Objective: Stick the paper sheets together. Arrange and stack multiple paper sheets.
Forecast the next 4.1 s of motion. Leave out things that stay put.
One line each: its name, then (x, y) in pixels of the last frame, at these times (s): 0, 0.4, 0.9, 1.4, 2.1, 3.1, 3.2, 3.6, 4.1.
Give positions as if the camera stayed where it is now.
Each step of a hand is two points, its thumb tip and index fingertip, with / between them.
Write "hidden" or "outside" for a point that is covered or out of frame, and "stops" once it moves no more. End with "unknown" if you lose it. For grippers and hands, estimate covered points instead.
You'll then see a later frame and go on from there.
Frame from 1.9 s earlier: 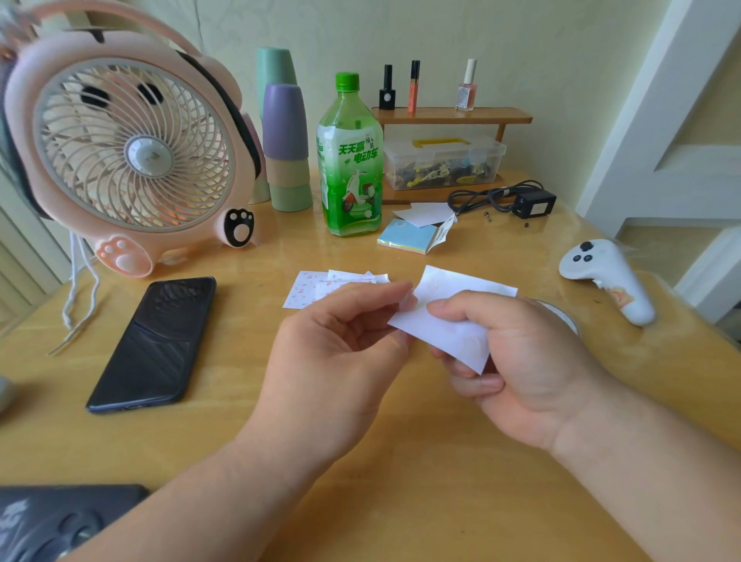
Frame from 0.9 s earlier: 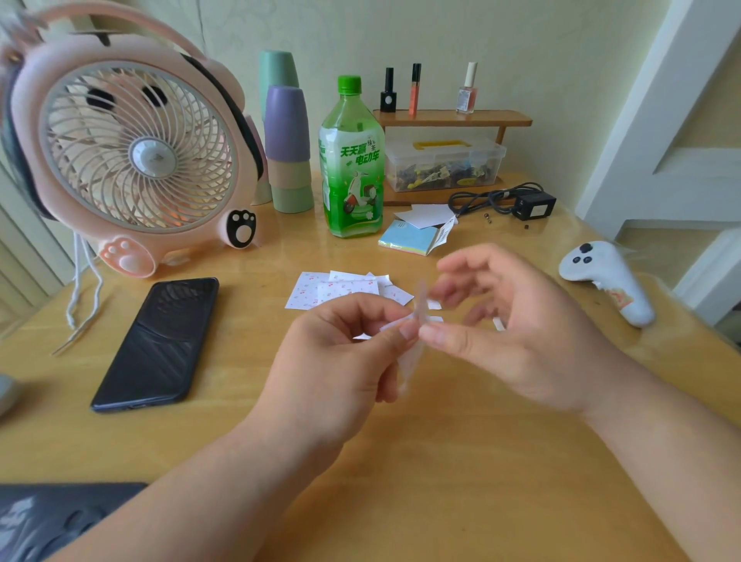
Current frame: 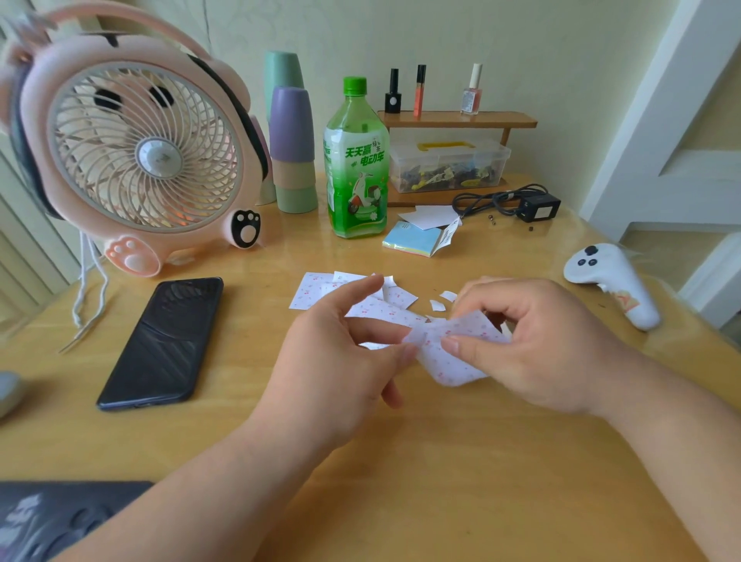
white paper square with cherry print: (456, 348) (464, 346) (417, 355) (398, 339) (401, 303) (294, 282) (295, 281) (333, 306) (340, 316)
white paper square with cherry print: (382, 315) (382, 315) (382, 315) (382, 315) (382, 315) (382, 315) (382, 315) (391, 322) (446, 260)
left hand: (419, 344)/(391, 268) (427, 356)/(423, 262) (385, 338)/(377, 315) (355, 291)/(334, 276) (398, 309)/(395, 317) (288, 281)/(270, 267) (292, 278)/(273, 262) (330, 297)/(321, 291) (338, 297)/(323, 295)
right hand: (448, 341)/(457, 344) (433, 350)/(432, 349) (431, 345)/(437, 359) (431, 327)/(422, 344) (421, 342)/(410, 322) (425, 323)/(430, 307) (410, 335)/(421, 303) (371, 353)/(391, 305) (472, 263)/(469, 282)

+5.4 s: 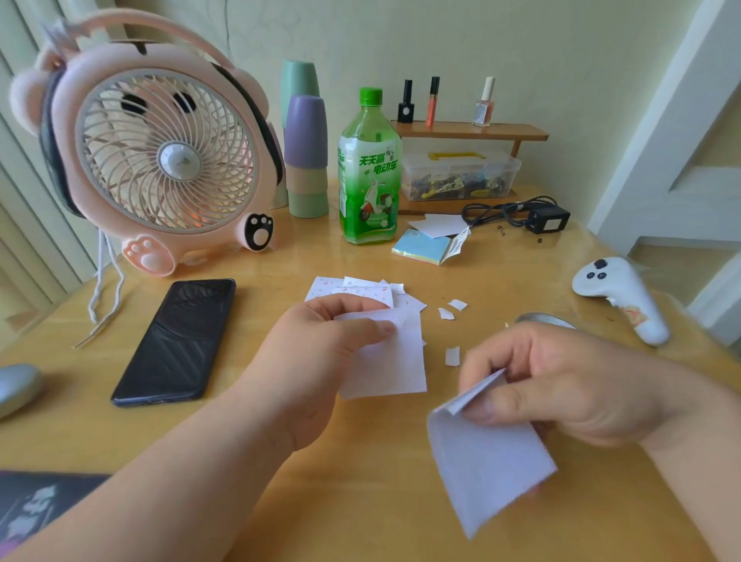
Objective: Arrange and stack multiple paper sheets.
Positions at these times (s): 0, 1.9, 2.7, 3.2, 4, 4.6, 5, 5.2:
white paper square with cherry print: (384, 353) (414, 348) (414, 410) (416, 381) (422, 388) (420, 378) (418, 342) (432, 314)
white paper square with cherry print: (489, 454) (558, 302) (486, 419) (474, 360) (482, 366) (481, 359) (468, 391) (480, 365)
left hand: (396, 329)/(395, 318) (406, 340)/(409, 314) (451, 357)/(434, 387) (423, 327)/(431, 344) (420, 340)/(436, 357) (415, 355)/(426, 349) (422, 373)/(407, 333) (428, 345)/(411, 330)
right hand: (459, 411)/(466, 422) (575, 200)/(563, 248) (470, 393)/(458, 357) (435, 337)/(446, 339) (469, 329)/(459, 323) (452, 339)/(457, 294) (447, 379)/(443, 335) (453, 359)/(461, 305)

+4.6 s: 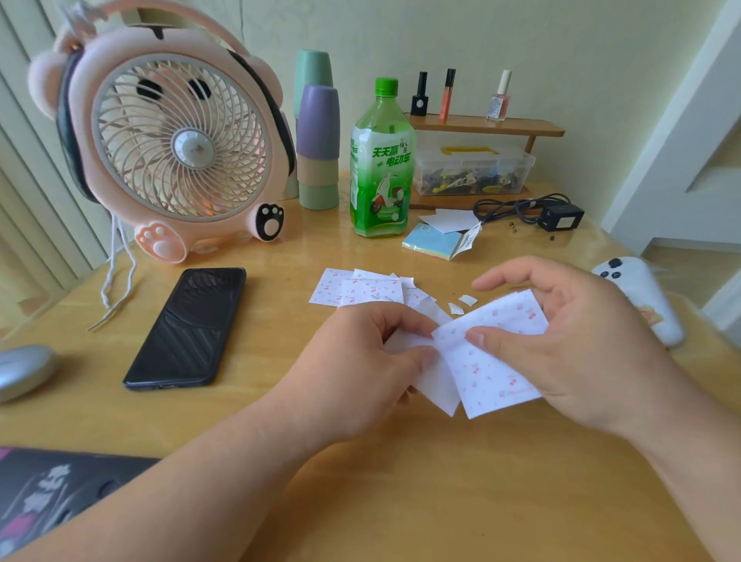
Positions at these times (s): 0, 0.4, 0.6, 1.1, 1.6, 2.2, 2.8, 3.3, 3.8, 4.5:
white paper square with cherry print: (431, 371) (429, 334) (446, 306) (449, 356) (459, 363) (470, 375) (478, 386) (477, 392) (466, 395) hidden
white paper square with cherry print: (493, 353) (482, 384) (494, 358) (504, 338) (513, 341) (520, 348) (526, 357) (522, 357) (510, 360) (481, 323)
left hand: (426, 347)/(438, 341) (433, 366)/(418, 325) (441, 337)/(423, 322) (444, 325)/(438, 330) (441, 319)/(445, 312) (457, 343)/(473, 302) (461, 348)/(477, 309) (456, 348)/(474, 321) (459, 345)/(457, 323) (419, 310)/(415, 287)
right hand: (465, 332)/(471, 287) (460, 371)/(458, 327) (468, 351)/(476, 297) (495, 313)/(494, 281) (507, 322)/(504, 281) (517, 327)/(506, 280) (509, 336)/(499, 293) (509, 341)/(500, 292) (483, 335)/(484, 298) (474, 338)/(475, 255)

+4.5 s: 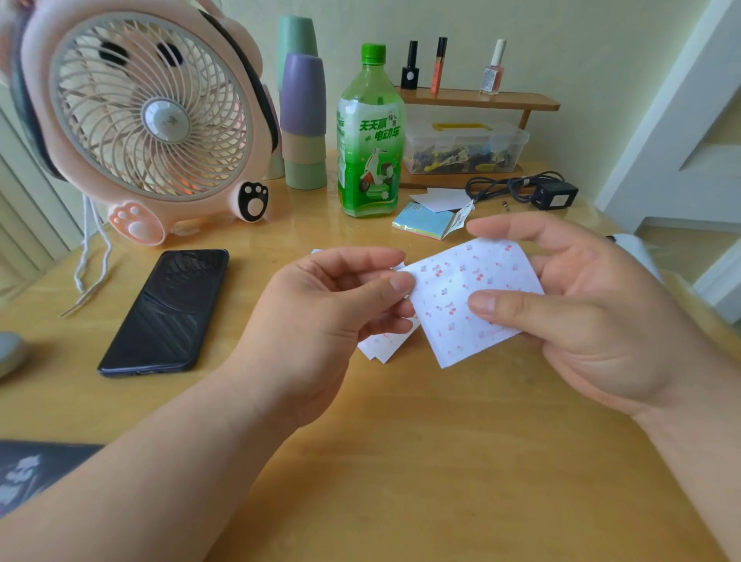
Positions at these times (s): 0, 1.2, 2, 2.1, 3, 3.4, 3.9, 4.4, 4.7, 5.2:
white paper square with cherry print: hidden hidden hidden hidden hidden (445, 235) (502, 311) (497, 317) (492, 318) hidden
white paper square with cherry print: (472, 300) (478, 295) (441, 227) (440, 221) (445, 260) (447, 280) (488, 402) (483, 397) (489, 384) (479, 341)
left hand: (408, 287)/(403, 263) (440, 326)/(443, 344) (436, 287)/(417, 296) (439, 286)/(417, 293) (435, 320)/(415, 299) (419, 309)/(421, 299) (415, 344)/(446, 347) (411, 343)/(450, 346) (444, 355)/(454, 355) (442, 363)/(436, 357)
right hand: (465, 315)/(467, 228) (466, 302)/(474, 245) (473, 273)/(489, 223) (479, 275)/(471, 247) (452, 325)/(464, 295) (481, 312)/(480, 301) (453, 343)/(469, 250) (457, 331)/(447, 276) (457, 345)/(441, 281) (471, 321)/(469, 330)

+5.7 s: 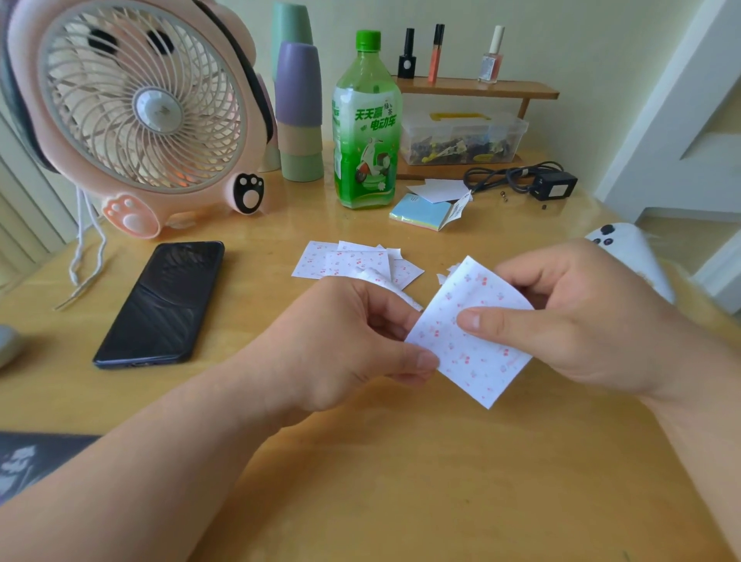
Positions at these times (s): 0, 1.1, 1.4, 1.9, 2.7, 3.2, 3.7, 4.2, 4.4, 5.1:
white paper square with cherry print: (475, 331) (469, 341) (468, 333) (466, 323) (473, 339) (475, 328) (480, 331) (448, 332) (434, 296) (449, 291)
left hand: (430, 366)/(430, 355) (434, 376)/(436, 363) (452, 364)/(429, 372) (439, 358)/(416, 344) (449, 329)/(444, 354) (443, 309)/(454, 338) (448, 307)/(458, 340) (447, 298)/(443, 327) (411, 268)/(437, 286) (406, 276)/(393, 275)
right hand: (464, 315)/(466, 321) (461, 327)/(469, 332) (464, 322)/(481, 327) (486, 290)/(483, 297) (461, 288)/(458, 289) (448, 282)/(463, 274) (468, 265)/(494, 216) (443, 280)/(450, 222) (460, 292)/(456, 288) (480, 269)/(481, 236)

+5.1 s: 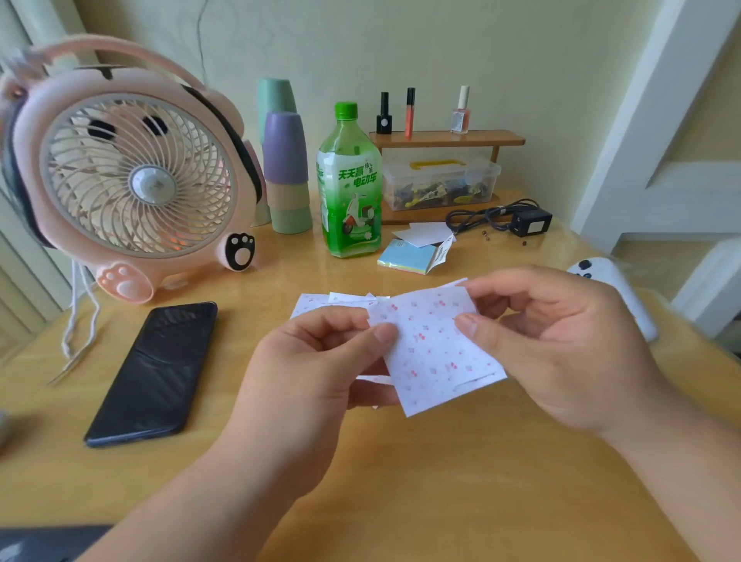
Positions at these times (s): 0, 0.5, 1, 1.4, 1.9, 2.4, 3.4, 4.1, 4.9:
white paper square with cherry print: hidden hidden hidden (410, 325) (416, 325) (384, 321) (394, 347) (401, 336) (352, 293)
white paper square with cherry print: (435, 349) (428, 357) (436, 393) (445, 364) (441, 347) (472, 322) (515, 337) (525, 320) (452, 377)
left hand: (393, 337)/(381, 335) (378, 321)/(389, 331) (408, 341)/(445, 370) (438, 367)/(421, 377) (419, 357)/(416, 366) (366, 342)/(366, 329) (372, 362)/(379, 352) (394, 337)/(388, 352) (343, 305)/(318, 273)
right hand: (462, 324)/(459, 295) (462, 340)/(464, 326) (462, 353)/(457, 356) (448, 340)/(443, 315) (423, 356)/(472, 390) (487, 332)/(464, 345) (535, 351)/(459, 320) (515, 303)/(525, 277) (448, 350)/(448, 331)

